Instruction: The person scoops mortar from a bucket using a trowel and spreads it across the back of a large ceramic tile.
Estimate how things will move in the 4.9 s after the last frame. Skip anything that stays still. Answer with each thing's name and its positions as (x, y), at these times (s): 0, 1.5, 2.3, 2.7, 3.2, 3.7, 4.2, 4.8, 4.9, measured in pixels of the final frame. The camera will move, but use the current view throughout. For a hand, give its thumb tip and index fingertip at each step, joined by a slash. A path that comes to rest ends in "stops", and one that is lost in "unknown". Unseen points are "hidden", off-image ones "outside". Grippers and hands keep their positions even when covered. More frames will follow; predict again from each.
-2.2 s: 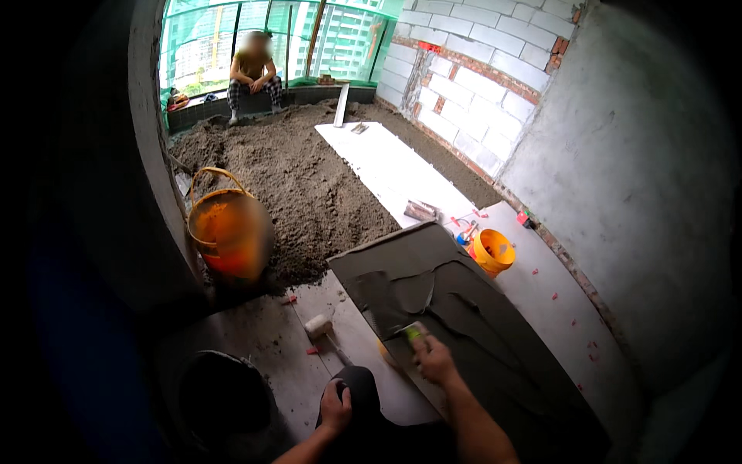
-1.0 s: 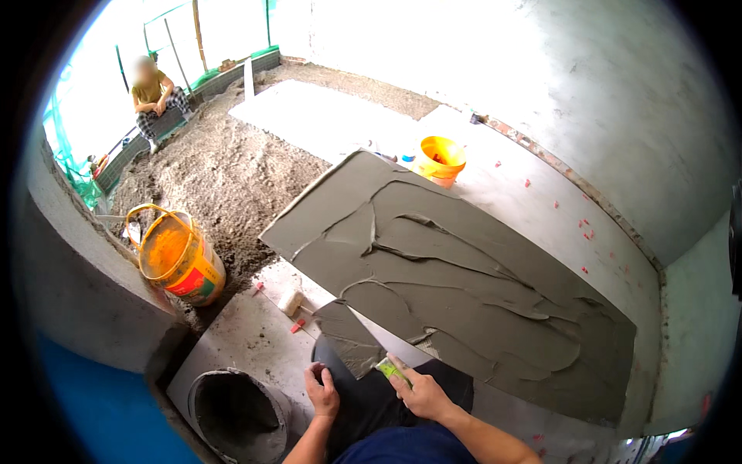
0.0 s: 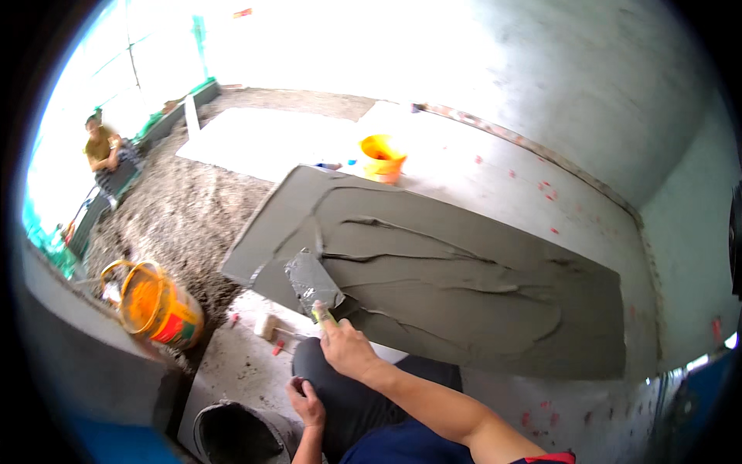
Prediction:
trowel with green handle: (315, 288) (292, 271) (582, 304) (485, 252) (290, 260) (343, 213) (501, 252) (600, 319) (591, 315)
left hand: (304, 383)/(300, 379) (308, 385)/(299, 380) (311, 381)/(299, 378) (307, 387)/(300, 381) (312, 390)/(301, 386) (310, 389)/(302, 386) (301, 386)/(287, 382) (318, 383)/(299, 378) (320, 382)/(303, 377)
right hand: (328, 340)/(328, 306) (301, 303)/(301, 278) (584, 314)/(590, 308) (490, 274)/(499, 261) (307, 277)/(307, 255) (345, 240)/(347, 218) (497, 274)/(507, 259) (608, 328)/(615, 323) (600, 328)/(605, 321)

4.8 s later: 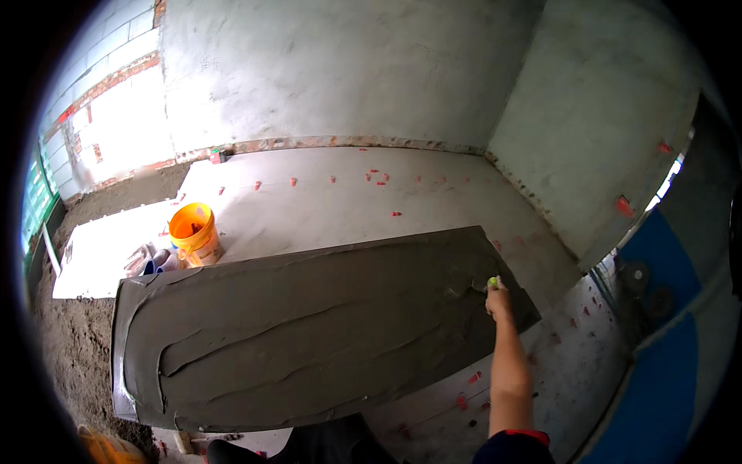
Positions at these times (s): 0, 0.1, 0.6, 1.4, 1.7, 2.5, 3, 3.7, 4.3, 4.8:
trowel with green handle: (481, 282) (467, 286) (205, 346) (381, 328) (518, 307) (169, 385) (148, 323) (130, 361) (135, 308) (133, 388)
right hand: (495, 286)/(501, 276) (484, 294)/(487, 283) (223, 373)/(223, 349) (400, 366)/(403, 343) (521, 322)/(526, 312) (193, 412)/(187, 388) (160, 331)/(161, 315) (138, 356)/(136, 344) (141, 306)/(141, 288) (142, 378)/(138, 366)

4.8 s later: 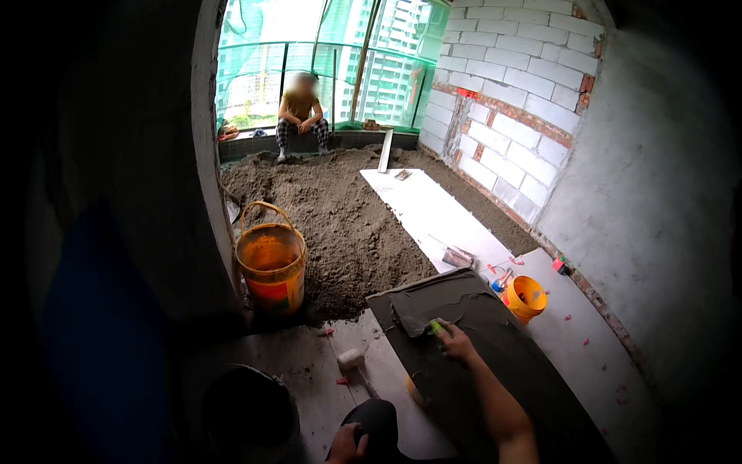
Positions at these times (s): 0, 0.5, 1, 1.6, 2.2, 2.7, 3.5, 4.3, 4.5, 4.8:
trowel with green handle: (417, 321) (364, 362) (422, 394) (442, 420) (346, 353) (266, 454) hidden hidden hidden hidden
left hand: (365, 436)/(359, 425) (370, 435)/(361, 424) (370, 436)/(364, 426) (368, 433)/(361, 423) (368, 433)/(362, 424) (376, 441)/(372, 426) (394, 433)/(386, 427) outside outside outside
right hand: (439, 331)/(439, 321) (396, 389)/(397, 374) (424, 427)/(434, 411) (440, 460)/(453, 443) (360, 387)/(366, 371) (284, 457)/(272, 460) outside/(444, 455) unknown

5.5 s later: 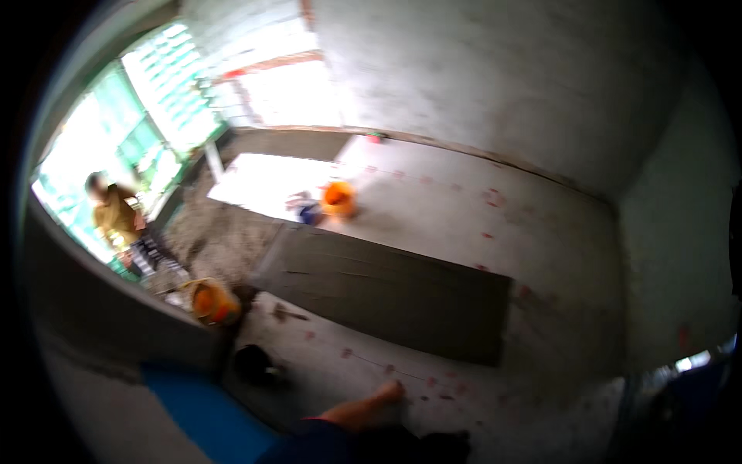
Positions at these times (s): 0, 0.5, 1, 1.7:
left hand: (401, 398)/(400, 393) (443, 416)/(437, 417) (491, 404)/(486, 407) (504, 400)/(500, 411)
right hand: (493, 463)/(490, 463) (593, 448)/(586, 450) (609, 347)/(606, 349) (561, 301)/(562, 302)

